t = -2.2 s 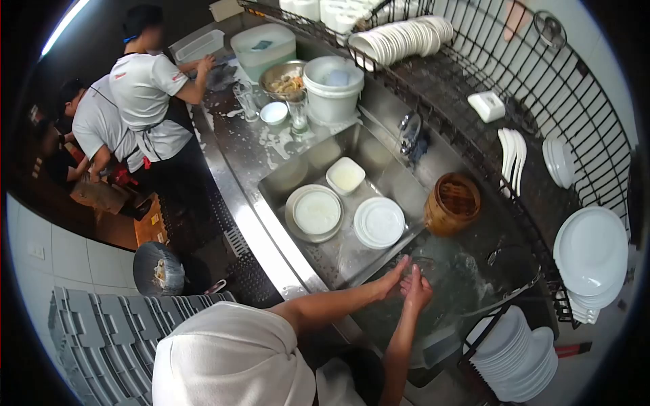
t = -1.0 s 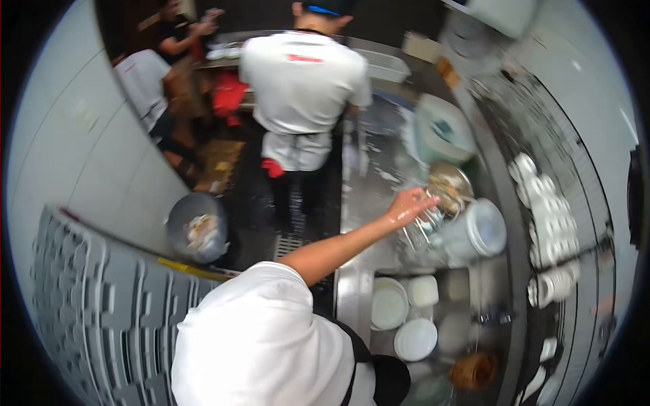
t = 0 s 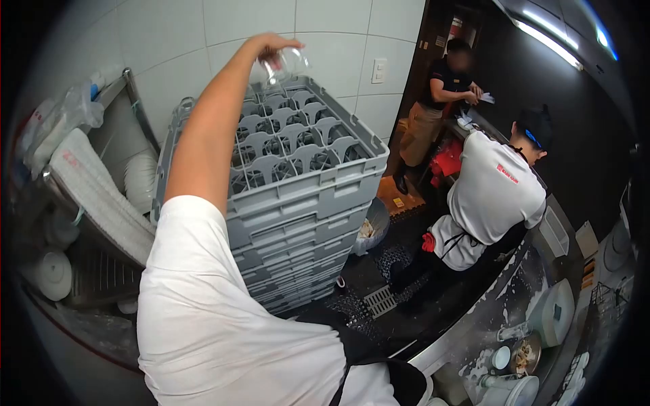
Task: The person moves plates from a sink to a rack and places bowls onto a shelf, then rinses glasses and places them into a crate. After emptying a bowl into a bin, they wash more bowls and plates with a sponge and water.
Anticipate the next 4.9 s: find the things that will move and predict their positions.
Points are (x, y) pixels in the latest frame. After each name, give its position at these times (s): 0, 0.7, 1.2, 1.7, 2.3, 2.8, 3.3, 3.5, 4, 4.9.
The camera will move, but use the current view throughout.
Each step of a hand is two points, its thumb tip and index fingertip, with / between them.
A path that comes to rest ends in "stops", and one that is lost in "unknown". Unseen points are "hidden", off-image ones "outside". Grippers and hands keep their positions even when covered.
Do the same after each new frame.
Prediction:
clear drinking glass: (283, 65) (309, 87) hidden hidden hidden hidden hidden hidden hidden hidden
tall clear glass: (513, 332) (513, 332) (513, 332) (513, 332) (509, 329) (455, 384) outside outside outside outside
tall clear glass: (495, 383) (495, 383) (495, 383) (495, 383) (472, 405) outside outside outside outside outside
left hand: (306, 47)/(286, 58) (328, 72)/(310, 72) (381, 27)/(364, 25) (510, 298)/(519, 291) (504, 330)/(508, 328) (463, 386)/(472, 380) outside outside outside outside
right hand: (399, 364)/(399, 365) (401, 363)/(400, 366) (405, 365)/(404, 364) (469, 378)/(474, 386) (473, 393)/(473, 404) outside outside outside outside outside

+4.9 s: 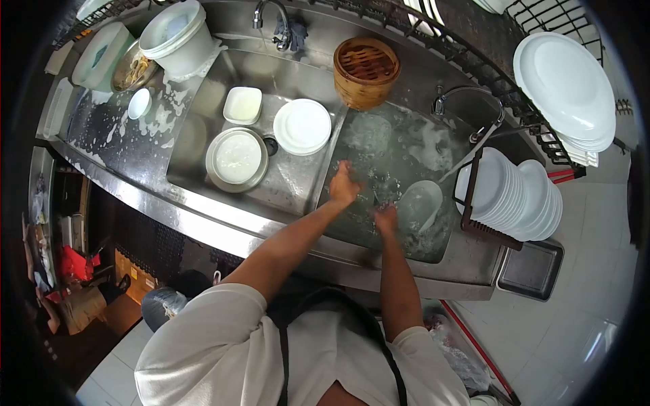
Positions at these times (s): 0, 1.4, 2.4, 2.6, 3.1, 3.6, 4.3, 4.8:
tall clear glass: (357, 185) (359, 178) (339, 158) (306, 158) (200, 170) hidden hidden hidden
tall clear glass: (384, 198) (387, 198) (380, 182) (362, 166) (344, 195) (226, 179) (164, 169) (52, 98)
left hand: (363, 185)/(347, 164) (369, 187)/(351, 171) (348, 161)/(352, 159) (301, 131)/(318, 145) (177, 170)/(202, 168) unknown
right hand: (371, 210)/(383, 203) (380, 208)/(396, 191) (381, 208)/(394, 179) (377, 198)/(388, 157) (345, 194)/(339, 198) (235, 185)/(244, 177) (177, 180)/(186, 167) (54, 95)/(59, 69)

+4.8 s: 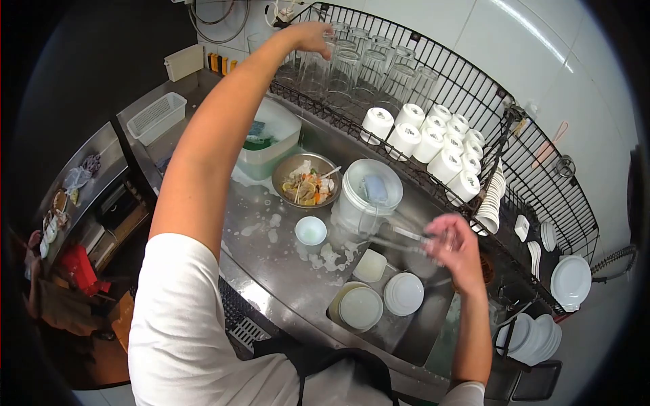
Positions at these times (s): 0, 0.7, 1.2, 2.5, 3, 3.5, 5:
tall clear glass: (315, 67) (313, 68) (308, 86) hidden hidden hidden hidden
tall clear glass: (401, 234) (379, 85) (365, 93) hidden hidden hidden hidden
stainless steel bowl: (308, 181) (308, 181) (308, 181) (307, 182) (249, 211) (158, 389) (166, 388)
left hand: (325, 57)/(330, 31) (317, 63)/(327, 42) (320, 73)/(307, 35) (292, 193)/(294, 198) (242, 245)/(245, 240) (171, 397)/(167, 405) (156, 389)/(143, 387)
right hand: (430, 249)/(437, 226) (383, 67)/(394, 67) (364, 71)/(384, 52) (372, 351)/(372, 351) (375, 353)/(375, 350) (382, 341)/(384, 339) (381, 363)/(381, 362)

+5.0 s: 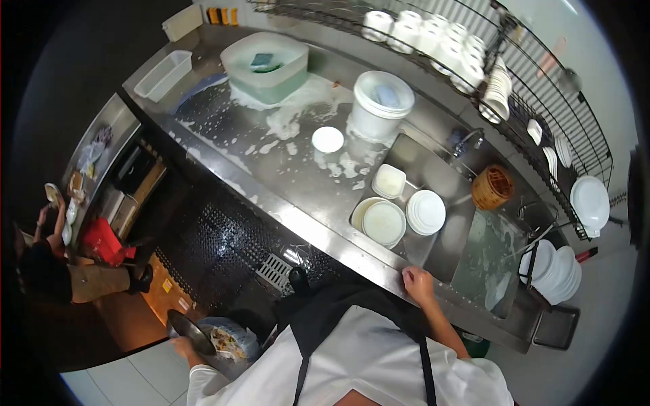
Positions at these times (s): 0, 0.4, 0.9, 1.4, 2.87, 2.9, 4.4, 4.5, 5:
stainless steel bowl: (191, 333) (195, 255) (266, 159) (261, 129) stops
small white bowl: (327, 140) (327, 140) (327, 140) (327, 140) (327, 140) (327, 140) (445, 183) (472, 206) (463, 249)
left hand: (182, 339)/(169, 339) (190, 284)/(185, 276) (248, 180)/(253, 184) (235, 161)/(239, 166) (306, 147)/(304, 153) (314, 144)/(309, 150) (446, 175)/(451, 173) (458, 171)/(461, 169) (452, 151)/(459, 156)
right hand: (408, 272)/(408, 272) (466, 266)/(465, 265) (387, 238)/(386, 236) (332, 107)/(332, 100) (413, 214)/(413, 212) (425, 221)/(426, 220) (463, 195)/(466, 182) (478, 214)/(483, 205) (465, 254)/(464, 253)

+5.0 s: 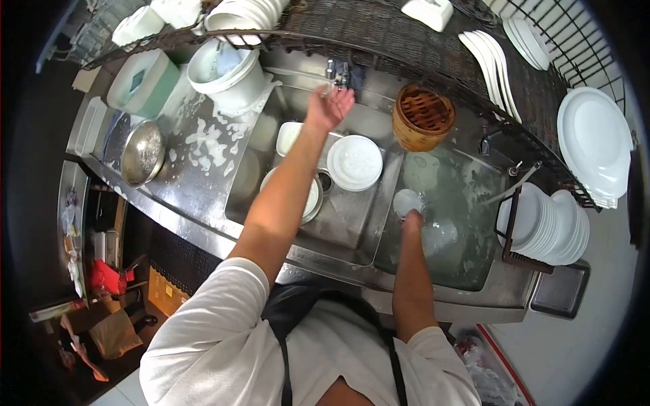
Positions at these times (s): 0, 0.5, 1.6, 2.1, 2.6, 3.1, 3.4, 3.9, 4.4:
stainless steel bowl: (143, 153) (143, 153) (143, 153) (179, 95) stops
small white bowl: (408, 203) (396, 153) (405, 167) (253, 135) outside (325, 20) stops
blue-green sponge: (227, 61) (227, 61) (227, 61) (227, 61) (227, 61) (227, 61) (222, 61) (223, 66) (282, 173)
shallow white bowl: (307, 195) (307, 195) (307, 195) (307, 195) (307, 195) (307, 195) (299, 194) (304, 198) (290, 183)
left hand: (327, 89)/(339, 92) (374, 161)/(387, 165) (144, 171)/(142, 179) (179, 138)/(186, 137) (179, 187)/(183, 185) (230, 180)/(233, 174) (264, 191)/(259, 183) (273, 184)/(273, 179) (275, 187)/(267, 171)
right hand: (413, 210)/(414, 207) (406, 164)/(419, 148) (400, 167)/(406, 157) (260, 145)/(240, 113) (315, 8)/outside (208, 114)/(208, 96) (213, 76)/(218, 59) (218, 76)/(225, 63) (284, 180)/(287, 174)

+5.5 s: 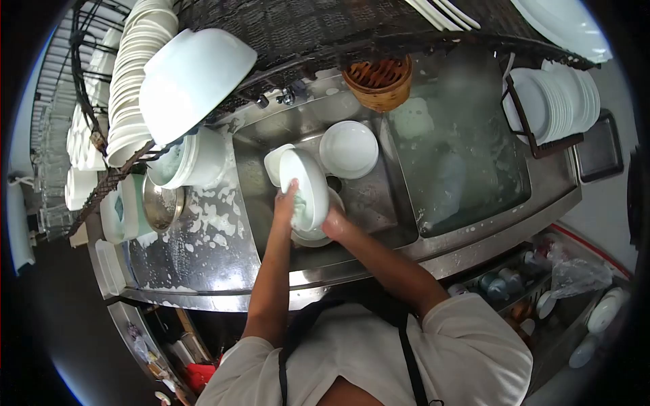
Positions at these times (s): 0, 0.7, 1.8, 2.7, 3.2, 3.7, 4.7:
blue-green sponge: hidden hidden (282, 213) (340, 196) (367, 188) (362, 182) (301, 201)
shallow white bowl: (304, 190) (327, 175) (329, 155) (329, 155) hidden hidden hidden
shallow white bowl: (313, 228) (305, 217) (264, 201) (295, 207) (339, 170) (350, 144) (350, 144)
large white deep plate: (315, 229) (315, 229) (315, 229) (315, 229) (310, 216) (317, 212) (293, 214)
left hand: (294, 181)/(297, 181) (290, 199)/(283, 198) (249, 208)/(243, 205) (284, 195)/(288, 197) (287, 198)/(284, 200) (294, 196)/(292, 192) (252, 217)/(262, 216)
right hand: (319, 189)/(308, 189) (352, 175)/(351, 169) (284, 215)/(277, 210) (303, 199)/(293, 195) (361, 177)/(362, 174) (358, 168)/(356, 176) (303, 214)/(292, 202)

